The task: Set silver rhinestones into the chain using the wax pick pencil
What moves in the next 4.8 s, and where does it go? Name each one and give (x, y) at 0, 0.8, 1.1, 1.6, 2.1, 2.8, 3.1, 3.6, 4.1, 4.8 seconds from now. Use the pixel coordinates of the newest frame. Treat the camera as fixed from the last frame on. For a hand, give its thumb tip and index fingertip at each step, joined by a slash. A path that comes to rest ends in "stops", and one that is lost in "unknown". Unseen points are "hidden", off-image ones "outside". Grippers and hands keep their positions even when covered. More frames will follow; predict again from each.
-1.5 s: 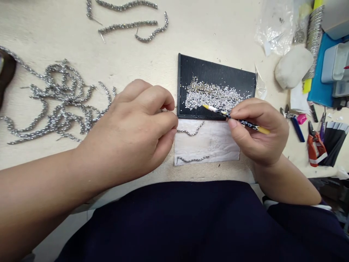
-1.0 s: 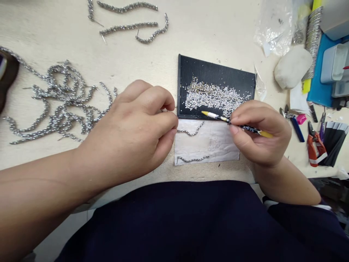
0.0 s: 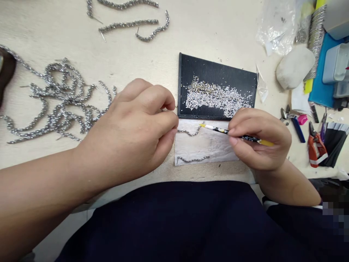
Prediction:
yellow-tipped wax pick pencil: (237, 135) (240, 132) (236, 138) (235, 137) (236, 135) (241, 119) (242, 125) (238, 135) stops
right hand: (228, 137)/(229, 141) (229, 133)/(232, 137) (226, 140)/(229, 148) (225, 140)/(227, 146) (226, 137)/(228, 144) (232, 119)/(234, 120) (232, 128)/(236, 130) (229, 136)/(231, 144) stops

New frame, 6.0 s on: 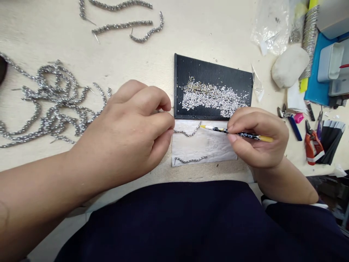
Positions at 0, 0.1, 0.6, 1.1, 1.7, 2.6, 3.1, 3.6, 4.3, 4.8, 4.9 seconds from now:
yellow-tipped wax pick pencil: (236, 132) (237, 132) (243, 130) (237, 132) (243, 119) (238, 129) (241, 129) (239, 129) (249, 120) (238, 132) (237, 131)
right hand: (227, 134)/(229, 142) (228, 135)/(230, 142) (232, 131)/(236, 135) (228, 135)/(229, 143) (235, 120)/(237, 124) (230, 132)/(231, 138) (231, 132)/(233, 137) (231, 132)/(234, 139) (240, 121)/(243, 126) (230, 135)/(232, 141) (230, 134)/(231, 141)

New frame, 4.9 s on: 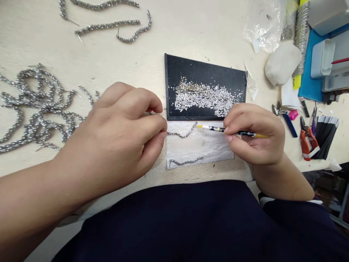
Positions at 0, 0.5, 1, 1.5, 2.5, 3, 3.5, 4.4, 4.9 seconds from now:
yellow-tipped wax pick pencil: (232, 131) (231, 131) (245, 118) (243, 121) (232, 128) stops
right hand: (225, 134)/(225, 141) (224, 133)/(224, 141) (237, 119)/(239, 122) (234, 121)/(238, 126) (225, 131)/(226, 137) (226, 131)/(227, 136) (226, 131)/(229, 136) (228, 133)/(229, 138) (227, 132)/(226, 139)

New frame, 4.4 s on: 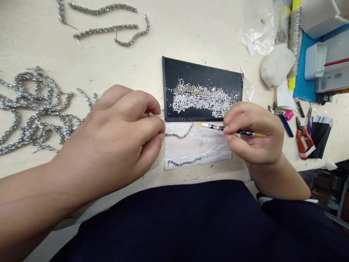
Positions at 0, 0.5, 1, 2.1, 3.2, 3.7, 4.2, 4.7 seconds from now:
yellow-tipped wax pick pencil: (231, 130) (229, 130) (228, 130) (228, 129) (227, 131) (231, 130) (231, 130) (340, 75)
left hand: (161, 132)/(157, 137) (162, 133)/(155, 136) (161, 133)/(156, 137) (157, 131)/(154, 136) (158, 132)/(154, 137) (156, 132)/(152, 136) (151, 133)/(147, 139) (156, 132)/(145, 137)
right hand: (225, 133)/(226, 138) (224, 133)/(223, 139) (224, 134)/(223, 141) (221, 131)/(222, 136) (224, 133)/(224, 143) (224, 132)/(226, 145) (225, 131)/(227, 146) (306, 93)/(318, 69)

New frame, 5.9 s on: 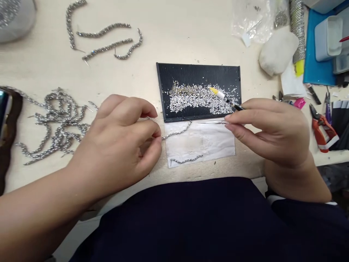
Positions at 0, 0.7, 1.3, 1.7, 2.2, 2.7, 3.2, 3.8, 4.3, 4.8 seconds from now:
yellow-tipped wax pick pencil: (240, 109) (232, 111) (231, 112) (232, 112) (230, 113) (228, 115) (225, 118) stops
small clear plastic glue cone: (219, 123) (212, 122) (211, 122) (212, 123) (210, 124) (209, 126) (206, 129) (204, 131) stops
right hand: (228, 122)/(223, 127) (220, 121)/(215, 128) (220, 122)/(217, 129) (221, 122)/(219, 128) (220, 123)/(218, 128) (219, 125)/(216, 132) (217, 129)/(213, 134) stops

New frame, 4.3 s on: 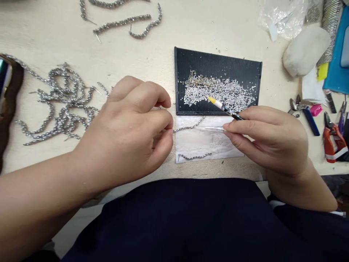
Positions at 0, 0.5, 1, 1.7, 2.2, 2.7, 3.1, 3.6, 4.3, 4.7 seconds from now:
yellow-tipped wax pick pencil: (238, 118) (241, 117) (305, 60) (306, 57) (261, 114) (245, 124) stops
small clear plastic glue cone: (219, 129) (219, 128) (278, 67) (268, 73) stops
right hand: (228, 129)/(224, 134) (230, 128)/(225, 132) (281, 73)/(276, 71) (265, 84)/(276, 64) (247, 119)/(243, 109) (230, 125)/(229, 127) (230, 125)/(227, 129) (229, 127)/(227, 125) (230, 126)/(226, 126) (230, 127)/(228, 123)

